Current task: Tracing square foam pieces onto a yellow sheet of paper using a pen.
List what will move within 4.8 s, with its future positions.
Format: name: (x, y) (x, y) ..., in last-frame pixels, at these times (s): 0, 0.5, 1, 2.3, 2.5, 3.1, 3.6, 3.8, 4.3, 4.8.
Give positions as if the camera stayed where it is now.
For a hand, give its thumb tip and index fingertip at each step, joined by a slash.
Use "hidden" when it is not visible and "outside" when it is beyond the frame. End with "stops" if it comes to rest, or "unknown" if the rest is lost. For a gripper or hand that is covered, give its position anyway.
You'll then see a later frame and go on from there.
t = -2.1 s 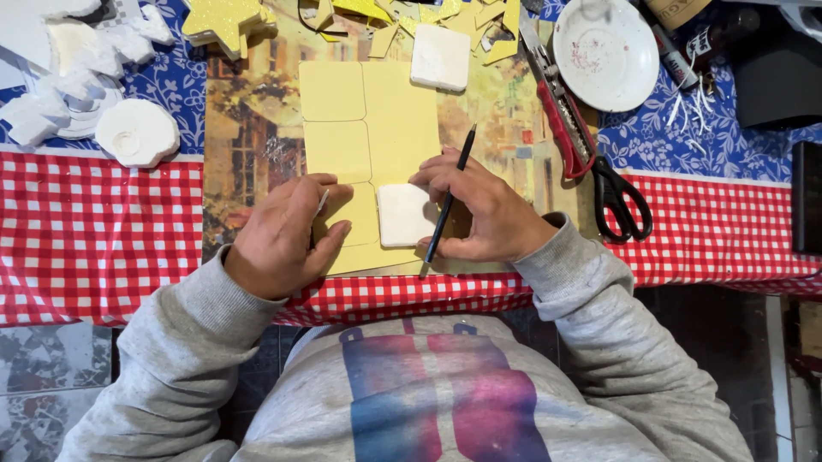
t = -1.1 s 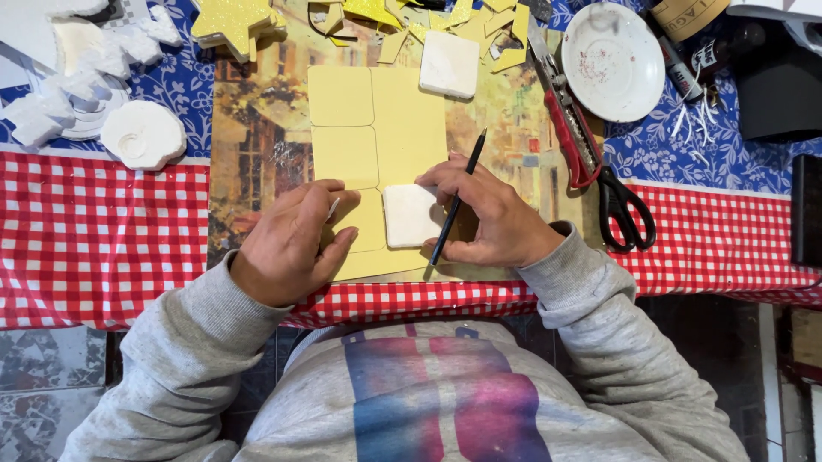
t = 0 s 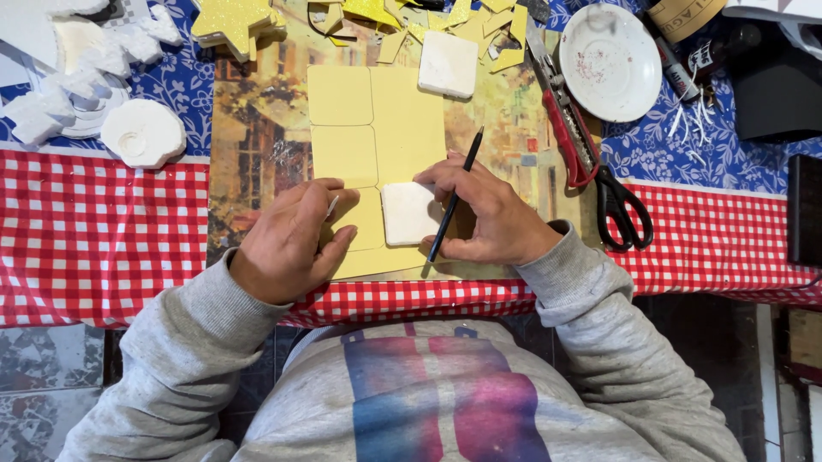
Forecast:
black pen: (455, 199) (454, 200) (453, 205) (398, 148) (398, 149) (390, 137) (375, 145) (382, 144) (411, 145) (464, 153)
white foam square: (411, 213) (410, 212) (409, 216) (401, 227) (400, 228) (402, 227) stops
left hand: (350, 230)/(338, 194) (382, 252)/(385, 227) (401, 261)/(408, 238) (418, 283)/(401, 270) (419, 281)/(401, 269) stops
right hand: (431, 247)/(423, 182) (431, 244)/(441, 200) (438, 250)/(433, 199) (367, 177)/(374, 176) (366, 176)/(374, 177) (364, 170)/(375, 172) (356, 175)/(364, 177) (361, 172)/(371, 175) (383, 172)/(394, 175) (432, 171)/(438, 177)

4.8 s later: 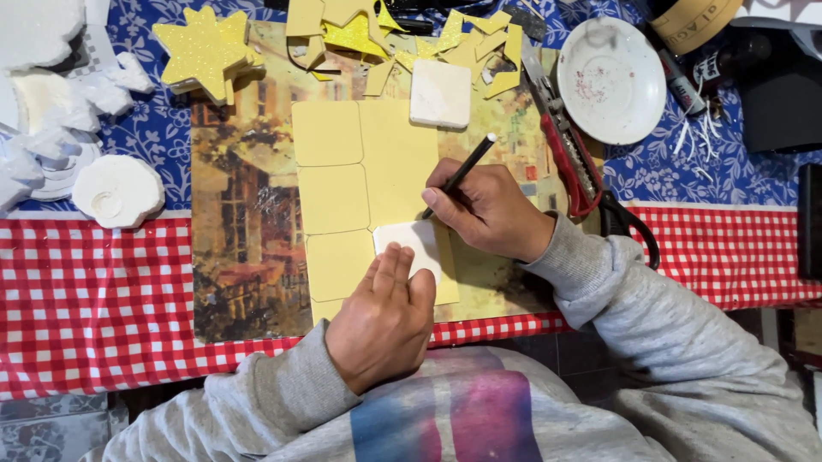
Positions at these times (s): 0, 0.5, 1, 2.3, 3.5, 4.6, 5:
black pen: (459, 176) (488, 194) (493, 223) (495, 266) (496, 259) (436, 322) (434, 331)
left hand: (419, 300)/(404, 286) (423, 300)/(409, 282) (417, 300)/(408, 272) (403, 273)/(399, 256) (406, 242)/(399, 223) stops
right hand: (428, 196)/(434, 200) (453, 203)/(454, 208) (458, 230)/(457, 230) (457, 263)/(462, 262) (458, 258)/(461, 256) (408, 308)/(398, 291) (409, 323)/(402, 297)

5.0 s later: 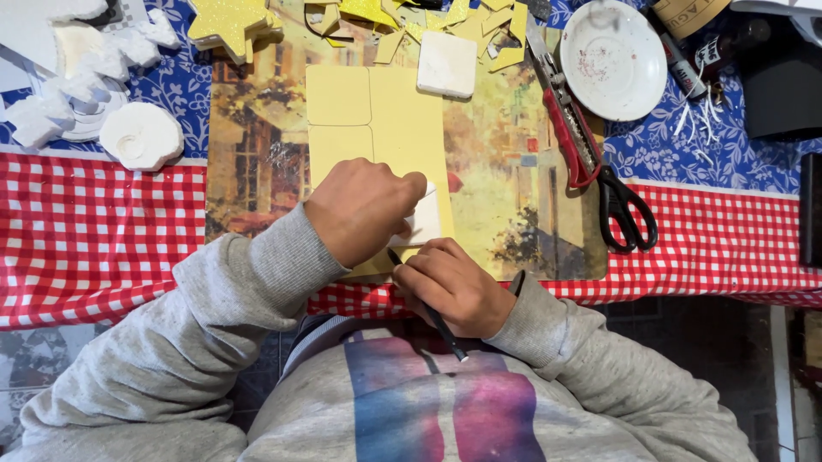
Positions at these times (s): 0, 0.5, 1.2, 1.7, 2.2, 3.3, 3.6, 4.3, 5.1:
black pen: (429, 307) (441, 291) (497, 253) (503, 261) (472, 267) (440, 281) (447, 271) (478, 209) outside
white foam square: (415, 217) (416, 216) (419, 214) (420, 213) (418, 213) (421, 207) (422, 207) (431, 199) outside
white foam square: (447, 64) (447, 64) (447, 64) (447, 64) (447, 64) (447, 64) (447, 64) (447, 64) (434, 15)
small pale pen cap: hidden hidden hidden hidden hidden hidden hidden (303, 246) (244, 254)
left hand: (404, 224)/(398, 198) (406, 224)/(399, 199) (411, 223)/(402, 198) (410, 223)/(403, 198) (409, 220)/(402, 198) (405, 220)/(400, 196) (408, 221)/(402, 197) (328, 263)/(319, 226) (282, 239)/(270, 228)
right hand: (405, 299)/(398, 270) (409, 275)/(407, 262) (458, 245)/(459, 240) (467, 249)/(467, 245) (435, 257)/(437, 247) (401, 267)/(401, 256) (405, 261)/(409, 253) (433, 238)/(453, 177) (446, 48)/outside

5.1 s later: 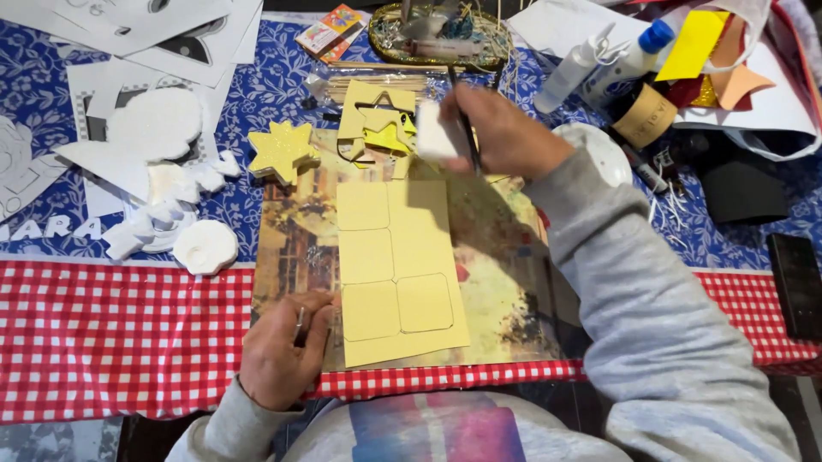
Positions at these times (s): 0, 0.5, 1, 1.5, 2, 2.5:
black pen: (465, 122) (283, 52) (372, 48) (271, 73) (259, 39) (303, 198)
white foam square: (438, 132) (265, 67) (285, 84) (263, 90) (235, 45) (286, 220)
white foam square: (438, 151) (266, 85) (285, 101) (283, 143) (282, 188) (280, 236)
left hand: (329, 309)/(321, 301) (325, 300)/(307, 311) (323, 301)/(307, 314) (315, 300)/(299, 317) (316, 301)/(300, 318) (298, 296)/(294, 293)
right hand: (448, 170)/(449, 119) (277, 94)/(263, 37) (348, 26)/(345, 13) (262, 107)/(264, 57) (234, 66)/(238, 13) (293, 257)/(292, 204)

